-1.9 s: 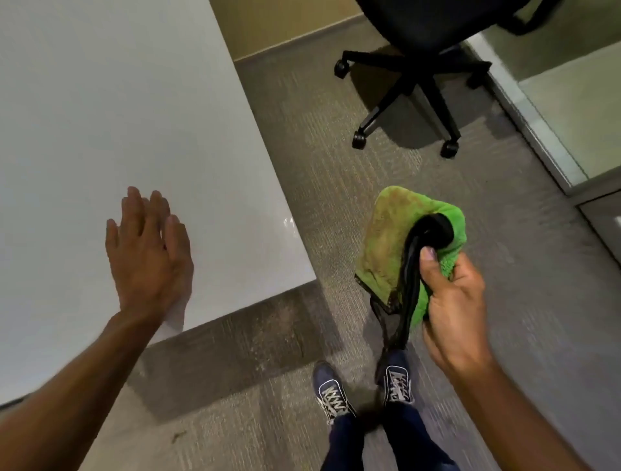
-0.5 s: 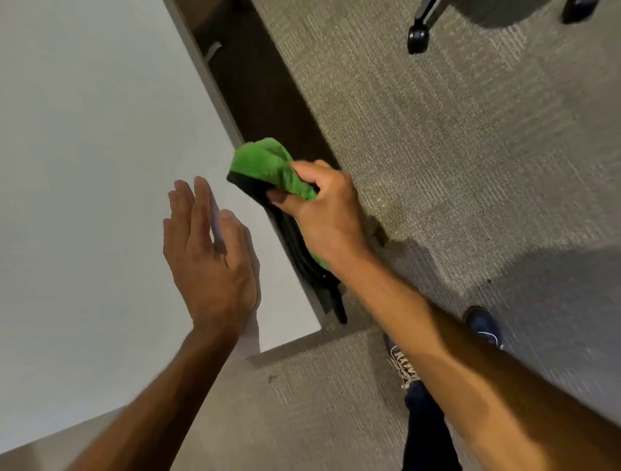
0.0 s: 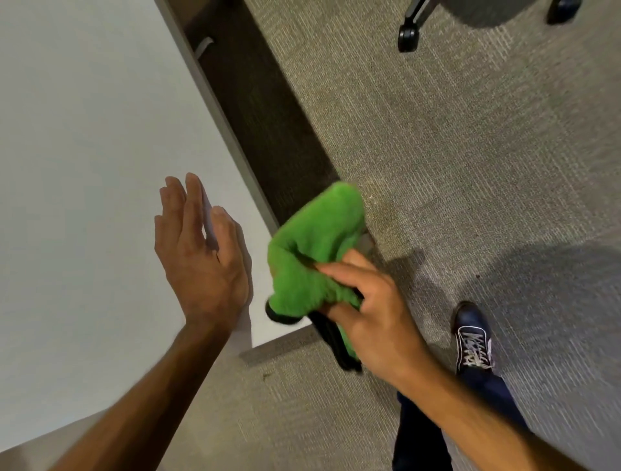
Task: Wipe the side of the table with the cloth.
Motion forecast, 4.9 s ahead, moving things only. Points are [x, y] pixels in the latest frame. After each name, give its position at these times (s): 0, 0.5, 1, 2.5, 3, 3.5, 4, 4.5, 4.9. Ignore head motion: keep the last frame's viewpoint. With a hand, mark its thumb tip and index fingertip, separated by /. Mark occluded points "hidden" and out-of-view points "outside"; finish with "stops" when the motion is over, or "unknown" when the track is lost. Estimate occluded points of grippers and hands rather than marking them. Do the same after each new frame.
green microfiber cloth: [315, 262] [294, 224] [277, 212] [287, 239] [311, 304] [352, 364] [315, 440] [224, 403] [175, 394]
left hand: [212, 213]/[184, 181] [213, 213]/[186, 181] [212, 217]/[187, 182] [208, 217]/[185, 181] [216, 212]/[187, 175] [231, 243]/[206, 192] [242, 300]/[238, 237] [230, 313]/[233, 248] [225, 316]/[230, 250]
right hand: [326, 302]/[302, 270] [292, 239]/[283, 207] [292, 238]/[255, 190] [316, 274]/[262, 228] [338, 341]/[304, 289] [360, 366]/[374, 330] [325, 439]/[347, 414] [228, 401]/[253, 384] [166, 391]/[184, 380]

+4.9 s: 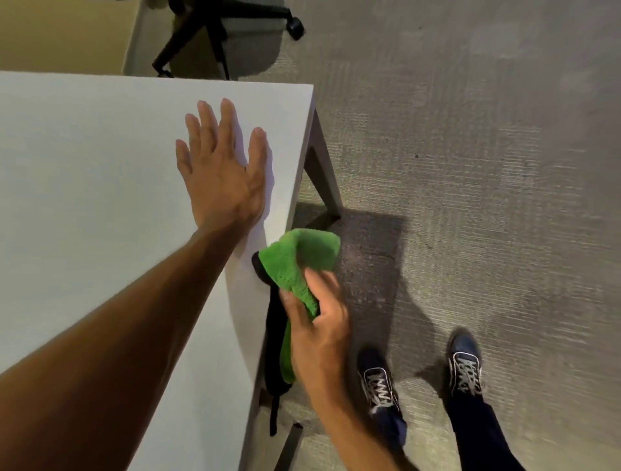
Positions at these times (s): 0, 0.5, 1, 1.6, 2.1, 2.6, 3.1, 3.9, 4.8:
green microfiber cloth: [294, 286] [316, 140] [295, 277] [320, 135] [301, 247] [316, 147] [281, 351] [308, 193] [325, 104]
right hand: [284, 290]/[289, 263] [312, 135]/[320, 108] [288, 278]/[283, 259] [314, 136]/[325, 104] [294, 244]/[292, 230] [311, 146]/[321, 116] [263, 362]/[283, 320] [300, 199]/[311, 169] [314, 81]/[307, 82]

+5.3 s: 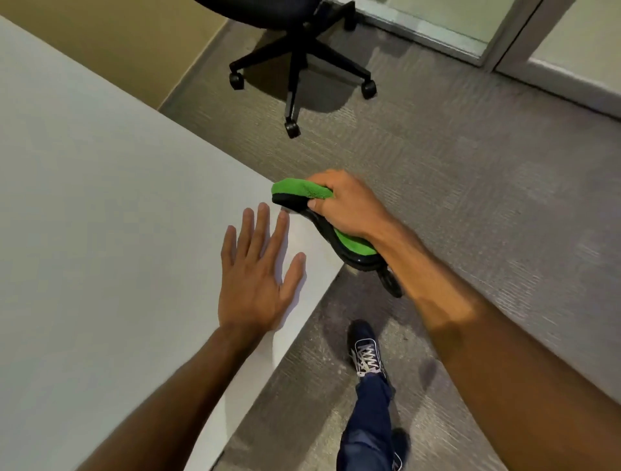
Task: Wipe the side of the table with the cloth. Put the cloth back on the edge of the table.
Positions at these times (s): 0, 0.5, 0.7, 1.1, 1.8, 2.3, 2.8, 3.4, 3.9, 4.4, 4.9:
green microfiber cloth: [325, 218] [311, 192] [318, 208] [294, 245] [293, 288] [275, 268] [270, 288] [271, 276] [272, 281] [283, 126] outside
left hand: [299, 257]/[279, 214] [294, 257]/[271, 222] [243, 283]/[213, 264] [212, 333]/[160, 330] [189, 351]/[159, 332] [234, 350]/[268, 339] [214, 344]/[233, 358] [217, 353]/[226, 364] [249, 341]/[230, 344] [229, 185]/[198, 178] outside
right hand: [312, 201]/[304, 194] [317, 219]/[291, 189] [333, 236]/[302, 203] [297, 290]/[260, 282] [318, 352]/[264, 358] [320, 313]/[256, 306] [316, 237]/[305, 216] [302, 210]/[298, 184] [301, 228]/[301, 215] [339, 79]/[340, 66] outside

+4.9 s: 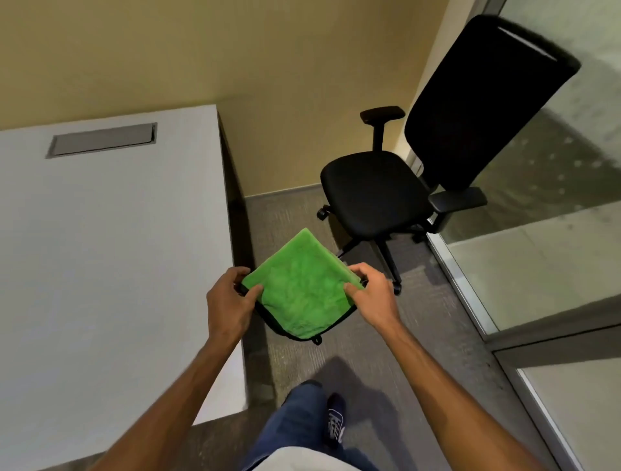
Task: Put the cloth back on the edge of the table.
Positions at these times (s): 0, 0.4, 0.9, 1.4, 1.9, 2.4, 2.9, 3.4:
green microfiber cloth: [303, 286] [300, 227] [270, 146] [240, 112] [211, 91] [185, 92] [180, 99] [182, 105]
left hand: [261, 289]/[252, 273] [261, 226]/[251, 216] [241, 149]/[234, 142] [214, 114]/[207, 111] [187, 95]/[176, 95] [162, 104]/[161, 99] [161, 109]/[161, 109] [170, 115]/[157, 116]
right hand: [347, 287]/[347, 274] [335, 225]/[339, 216] [299, 143]/[300, 138] [262, 105]/[259, 101] [227, 83]/[223, 79] [204, 83]/[200, 83] [193, 84]/[189, 87] [194, 89]/[187, 95]

